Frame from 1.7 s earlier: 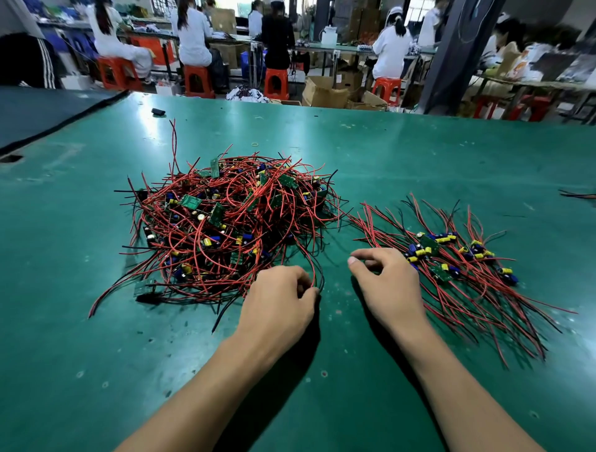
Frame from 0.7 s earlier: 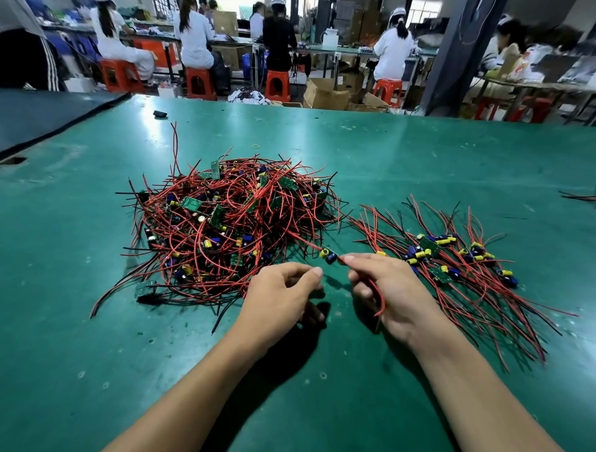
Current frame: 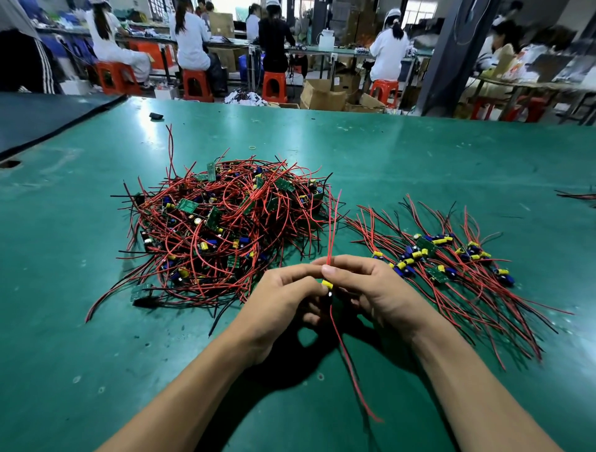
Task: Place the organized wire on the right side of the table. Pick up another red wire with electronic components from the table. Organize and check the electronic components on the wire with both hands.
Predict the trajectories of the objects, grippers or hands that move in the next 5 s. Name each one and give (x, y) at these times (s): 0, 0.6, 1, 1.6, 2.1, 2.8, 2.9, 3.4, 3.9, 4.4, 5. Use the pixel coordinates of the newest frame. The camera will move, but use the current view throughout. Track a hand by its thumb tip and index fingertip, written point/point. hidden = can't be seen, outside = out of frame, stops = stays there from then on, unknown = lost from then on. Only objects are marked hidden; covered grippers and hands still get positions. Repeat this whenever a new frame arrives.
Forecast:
small circuit board with red wires: (328, 287) (327, 300) (329, 306) (320, 299) (319, 312) (309, 267) (337, 237) (313, 237) (326, 280) (330, 285) (312, 292)
left hand: (325, 290)/(343, 282) (327, 289)/(337, 302) (332, 298)/(340, 311) (327, 286)/(331, 305) (335, 293)/(337, 308) (291, 233)/(317, 249) (301, 247)/(323, 251) (304, 235)/(322, 242) (319, 267)/(330, 281) (323, 276)/(335, 284) (320, 276)/(324, 282)
right hand: (320, 273)/(309, 268) (314, 275)/(309, 279) (348, 239)/(351, 254) (311, 271)/(305, 281) (372, 232)/(367, 251) (310, 274)/(304, 262) (341, 247)/(332, 234) (312, 263)/(319, 230) (319, 252)/(303, 261) (320, 262)/(325, 260) (321, 258)/(328, 265)

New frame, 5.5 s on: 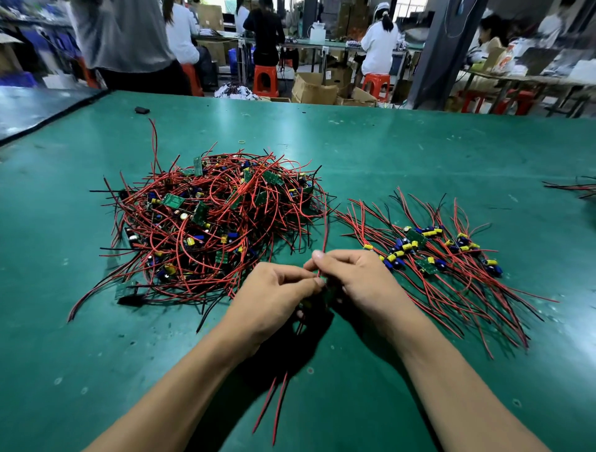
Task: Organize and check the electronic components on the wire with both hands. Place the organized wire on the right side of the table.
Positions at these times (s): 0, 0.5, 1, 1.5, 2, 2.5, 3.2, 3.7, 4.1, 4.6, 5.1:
small circuit board with red wires: (319, 286) (316, 305) (302, 294) (306, 304) (303, 306) (297, 275) (329, 250) (367, 255) (399, 264) (399, 264) hidden
left hand: (323, 282)/(329, 290) (331, 288)/(336, 298) (310, 271)/(319, 282) (315, 279)/(315, 294) (320, 281)/(320, 295) (292, 249)/(305, 264) (279, 227)/(309, 237) (290, 252)/(291, 235) (298, 269)/(307, 265) (305, 274)/(314, 270) (307, 274)/(314, 272)
right hand: (314, 250)/(306, 268) (353, 223)/(343, 236) (301, 261)/(297, 279) (323, 251)/(313, 261) (360, 230)/(358, 233) (357, 224)/(328, 233) (319, 253)/(322, 236) (340, 249)/(349, 235) (332, 262)/(341, 249) (327, 212)/(347, 202) (326, 169)/(318, 181)

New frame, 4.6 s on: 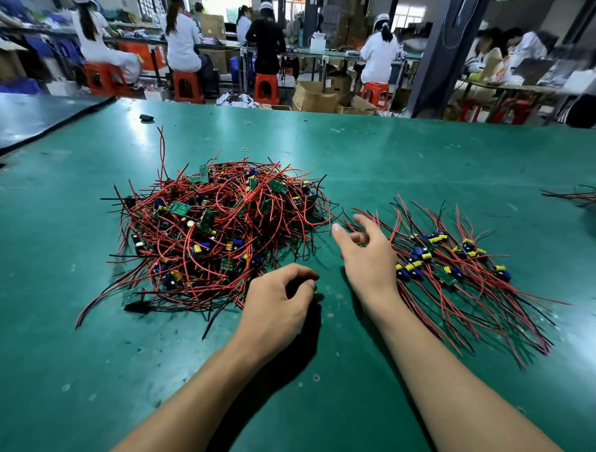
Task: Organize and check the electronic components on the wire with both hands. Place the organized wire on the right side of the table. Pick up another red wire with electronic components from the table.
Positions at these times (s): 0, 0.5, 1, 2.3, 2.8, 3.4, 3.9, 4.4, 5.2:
small circuit board with red wires: hidden (316, 193) (307, 251) (317, 278) (323, 295) (322, 282) (316, 289) (318, 299) (325, 308)
left hand: (311, 280)/(320, 277) (312, 281)/(319, 278) (302, 266)/(301, 262) (312, 285)/(319, 270) (323, 290)/(335, 288) (320, 281)/(334, 286) (318, 270)/(336, 275) (322, 284)/(334, 293) (336, 298)/(341, 309)
right hand: (332, 219)/(351, 209) (331, 177)/(323, 188) (301, 265)/(307, 268) (316, 265)/(303, 260) (315, 264)/(304, 268) (316, 253)/(320, 263) (311, 262)/(299, 263) (319, 251)/(310, 262) (363, 224)/(367, 245)

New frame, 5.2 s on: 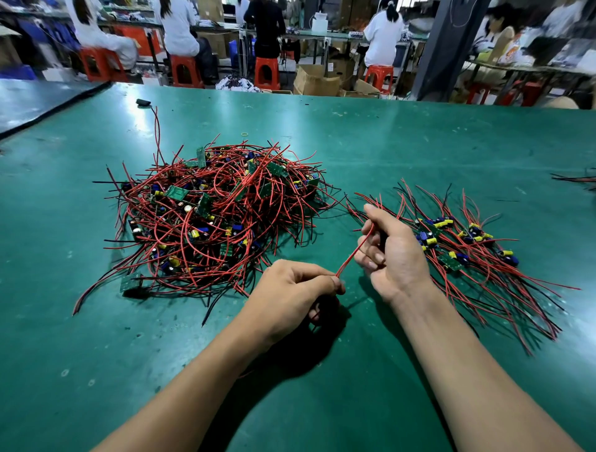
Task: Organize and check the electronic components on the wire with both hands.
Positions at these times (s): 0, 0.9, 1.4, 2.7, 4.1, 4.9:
small circuit board with red wires: (326, 293) (326, 285) (330, 291) (307, 263) (290, 217) (303, 278)
left hand: (337, 282)/(343, 293) (327, 275)/(335, 289) (336, 280)/(341, 293) (308, 240)/(304, 249) (276, 215)/(280, 215) (324, 246)/(326, 261)
right hand: (365, 208)/(369, 229) (322, 231)/(318, 245) (363, 213)/(364, 231) (331, 217)/(328, 235) (303, 242)/(301, 216) (316, 235)/(296, 240)

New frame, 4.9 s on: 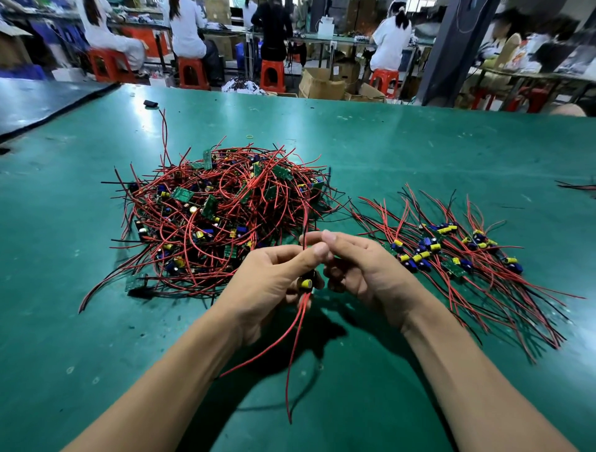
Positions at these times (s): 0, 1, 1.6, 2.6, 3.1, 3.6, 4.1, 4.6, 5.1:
small circuit board with red wires: (306, 281) (333, 280) (327, 287) (323, 300) (315, 294) (324, 302) (321, 301) (321, 302) (322, 281)
left hand: (329, 250)/(330, 265) (333, 265)/(336, 267) (329, 274)/(337, 278) (335, 283)/(332, 290) (324, 275)/(326, 281) (332, 287)/(330, 297) (332, 285)/(333, 295) (334, 286)/(334, 296) (319, 252)/(333, 268)
right hand: (321, 239)/(301, 243) (324, 235)/(338, 251) (317, 255)/(313, 267) (374, 215)/(369, 223) (343, 225)/(329, 248) (343, 229)/(335, 238) (362, 218)/(352, 224) (374, 213)/(365, 220) (383, 208)/(353, 228)

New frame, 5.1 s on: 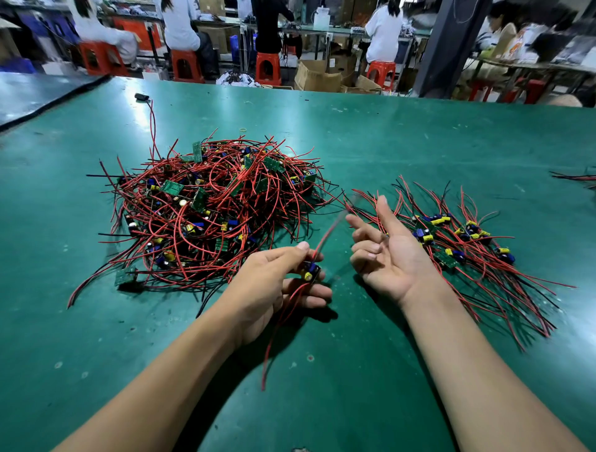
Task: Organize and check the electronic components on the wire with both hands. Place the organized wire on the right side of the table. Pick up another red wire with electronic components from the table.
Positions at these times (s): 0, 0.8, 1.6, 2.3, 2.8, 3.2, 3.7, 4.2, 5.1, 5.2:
small circuit board with red wires: (310, 272) (322, 252) (388, 249) (387, 251) (387, 251) (387, 251) (387, 251) (387, 251) hidden hidden
tangled circuit boards with red wires: hidden hidden hidden hidden hidden (286, 208) (286, 215) (287, 240) (333, 226) (319, 241)
left hand: (308, 244)/(323, 259) (286, 221)/(320, 229) (290, 245)/(278, 222) (278, 250)/(255, 228) (284, 253)/(274, 237) (283, 245)/(282, 230) (289, 226)/(288, 261) (297, 247)/(285, 267) (298, 245)/(278, 260) (298, 244)/(283, 257)
right hand: (373, 199)/(344, 220) (310, 237)/(314, 229) (338, 240)/(341, 237) (310, 246)/(309, 227) (294, 235)/(286, 224) (302, 225)/(296, 221) (313, 288)/(307, 285) (303, 283)/(319, 300) (330, 228)/(332, 206) (319, 244)/(316, 223)

